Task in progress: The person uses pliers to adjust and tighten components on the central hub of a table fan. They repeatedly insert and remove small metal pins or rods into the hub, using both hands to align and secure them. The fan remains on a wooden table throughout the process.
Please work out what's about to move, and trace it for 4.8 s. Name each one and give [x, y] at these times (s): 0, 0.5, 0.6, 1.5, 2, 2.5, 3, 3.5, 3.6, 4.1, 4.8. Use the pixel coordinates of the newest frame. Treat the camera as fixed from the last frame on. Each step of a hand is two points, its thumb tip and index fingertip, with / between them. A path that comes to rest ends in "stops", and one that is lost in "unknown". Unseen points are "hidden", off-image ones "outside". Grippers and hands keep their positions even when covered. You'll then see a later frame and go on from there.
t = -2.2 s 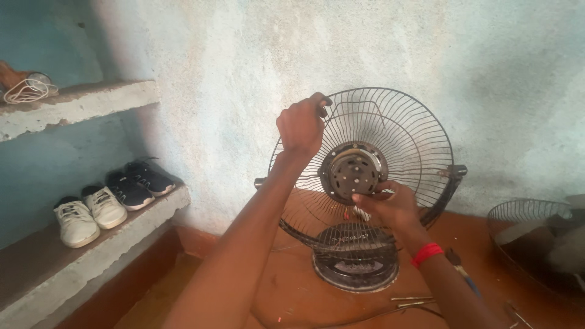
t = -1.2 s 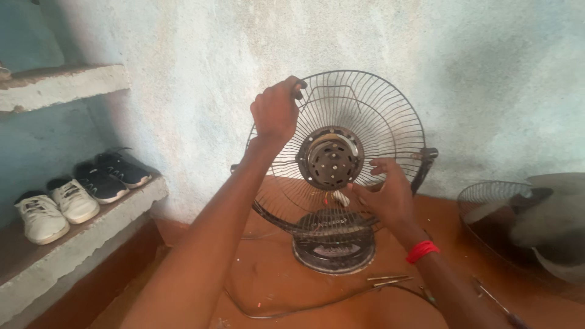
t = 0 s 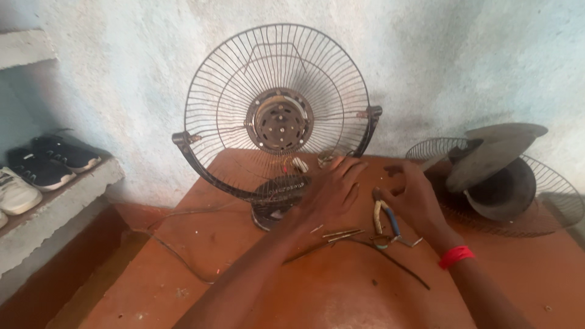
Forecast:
long thin metal bolt: [341, 234] [341, 234] [341, 234] [341, 234] [354, 228] [350, 228] [340, 221] [338, 213] [340, 214] [346, 212] [341, 198]
left hand: [358, 186]/[362, 164] [343, 225]/[350, 216] [342, 232]/[349, 222] [344, 236]/[345, 229] [342, 233]/[340, 227] [341, 234]/[339, 226] [339, 224]/[337, 219] [338, 214]/[334, 209] [338, 214]/[335, 209] [335, 212]/[340, 212] [330, 200]/[334, 198]
right hand: [378, 191]/[389, 168] [369, 225]/[372, 209] [368, 226]/[370, 212] [368, 229]/[366, 222] [368, 227]/[367, 220] [366, 227]/[365, 220] [365, 229]/[363, 222] [354, 232]/[358, 222] [359, 226]/[361, 218] [368, 214]/[368, 212] [365, 204]/[364, 198]

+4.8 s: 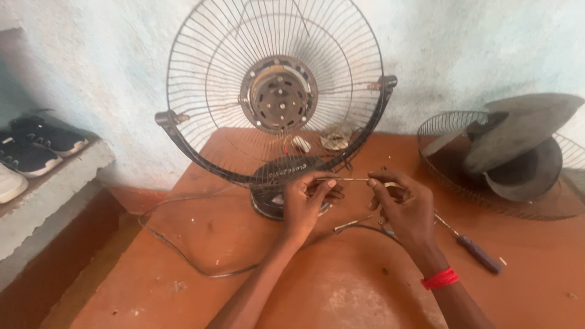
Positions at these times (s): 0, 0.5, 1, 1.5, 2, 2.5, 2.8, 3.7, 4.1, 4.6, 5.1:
long thin metal bolt: [346, 179] [333, 145] [297, 131] [294, 129] [280, 130] [276, 130] [276, 130] hidden hidden hidden hidden
left hand: [332, 181]/[337, 178] [318, 144]/[319, 132] [268, 137]/[263, 127] [260, 132]/[256, 123] [265, 122]/[259, 116] [266, 124]/[260, 118] [266, 123]/[262, 117] [263, 125]/[261, 116] [263, 129]/[260, 116] [265, 118]/[259, 115] [266, 120]/[259, 118]
right hand: [373, 185]/[371, 178] [354, 158]/[356, 148] [320, 139]/[321, 126] [311, 139]/[312, 127] [301, 148]/[302, 137] [285, 145]/[288, 141] [283, 138]/[287, 141] [277, 139]/[284, 138] [274, 131]/[281, 134] [275, 126]/[283, 133] [287, 120]/[282, 132]

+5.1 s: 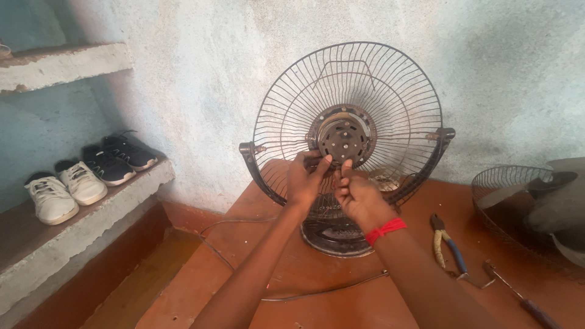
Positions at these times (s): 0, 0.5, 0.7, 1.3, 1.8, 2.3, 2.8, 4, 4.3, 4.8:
left hand: [330, 158]/[322, 155] [330, 158]/[322, 155] [331, 158]/[322, 153] [337, 166]/[318, 155] [338, 168]/[316, 150] [337, 167]/[318, 159] [337, 167]/[325, 168] [408, 210]/[403, 206] [418, 236]/[418, 230] [403, 260]/[400, 253]
right hand: [345, 159]/[340, 169] [344, 165]/[345, 171] [343, 165]/[351, 161] [341, 163]/[352, 162] [344, 167]/[346, 163] [346, 171]/[351, 169] [373, 194]/[373, 193] [425, 219]/[425, 217] [435, 236]/[434, 235] [419, 245]/[422, 241]

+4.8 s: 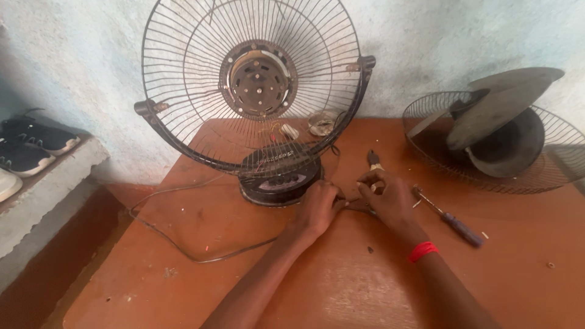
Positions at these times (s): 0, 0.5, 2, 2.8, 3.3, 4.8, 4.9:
long thin metal bolt: [352, 200] [345, 191] [338, 183] [344, 179] [342, 180] [352, 181] [352, 183]
left hand: [345, 203]/[342, 197] [338, 195]/[338, 189] [336, 177]/[334, 174] [335, 176]/[336, 175] [340, 182]/[334, 174] [332, 179]/[336, 175] [333, 179]/[336, 175]
right hand: [359, 185]/[362, 181] [355, 190]/[358, 183] [343, 209]/[345, 186] [363, 182]/[365, 184] [366, 182]/[364, 192] [375, 182]/[374, 179] [374, 182]/[374, 180]

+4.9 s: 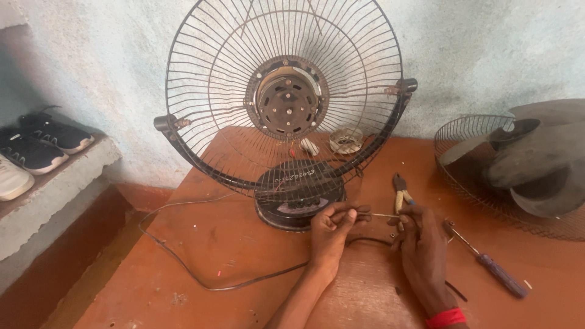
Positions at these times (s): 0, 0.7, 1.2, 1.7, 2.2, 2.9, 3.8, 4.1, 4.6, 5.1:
long thin metal bolt: [378, 215] [374, 207] [341, 163] [297, 126] [298, 131] [278, 131] hidden hidden hidden hidden
left hand: [357, 209]/[360, 204] [355, 205]/[358, 196] [323, 157]/[325, 143] [247, 116]/[247, 110] [222, 83]/[198, 60] [264, 101]/[259, 89] [244, 102]/[252, 97] [230, 106]/[242, 94] [214, 74]/[226, 55] [211, 63]/[196, 37]
right hand: [403, 216]/[402, 213] [392, 218]/[394, 208] [364, 183]/[368, 171] [321, 141]/[325, 133] [297, 134]/[301, 126] [279, 135]/[288, 127] [259, 123]/[267, 121] [264, 118]/[269, 119] [262, 123]/[264, 118] [265, 120]/[267, 124]

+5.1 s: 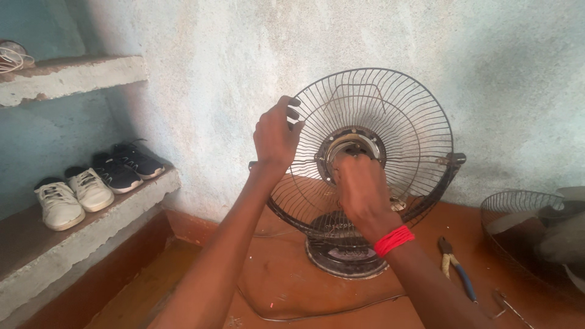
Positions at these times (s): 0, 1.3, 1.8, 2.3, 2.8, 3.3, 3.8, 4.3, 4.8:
left hand: [301, 125]/[295, 106] [282, 128]/[290, 105] [288, 134]/[290, 104] [290, 126]/[292, 112] [296, 122]/[292, 111] [319, 133]/[289, 102] [348, 165]/[335, 149] [342, 162]/[333, 153] [344, 163]/[331, 152]
right hand: [340, 171]/[341, 175] [338, 172]/[341, 172] [332, 172]/[338, 173] [326, 176]/[360, 156] [347, 186]/[378, 173] [376, 170]/[379, 161] [374, 169]/[376, 151] [371, 168]/[372, 152] [371, 169]/[371, 155]

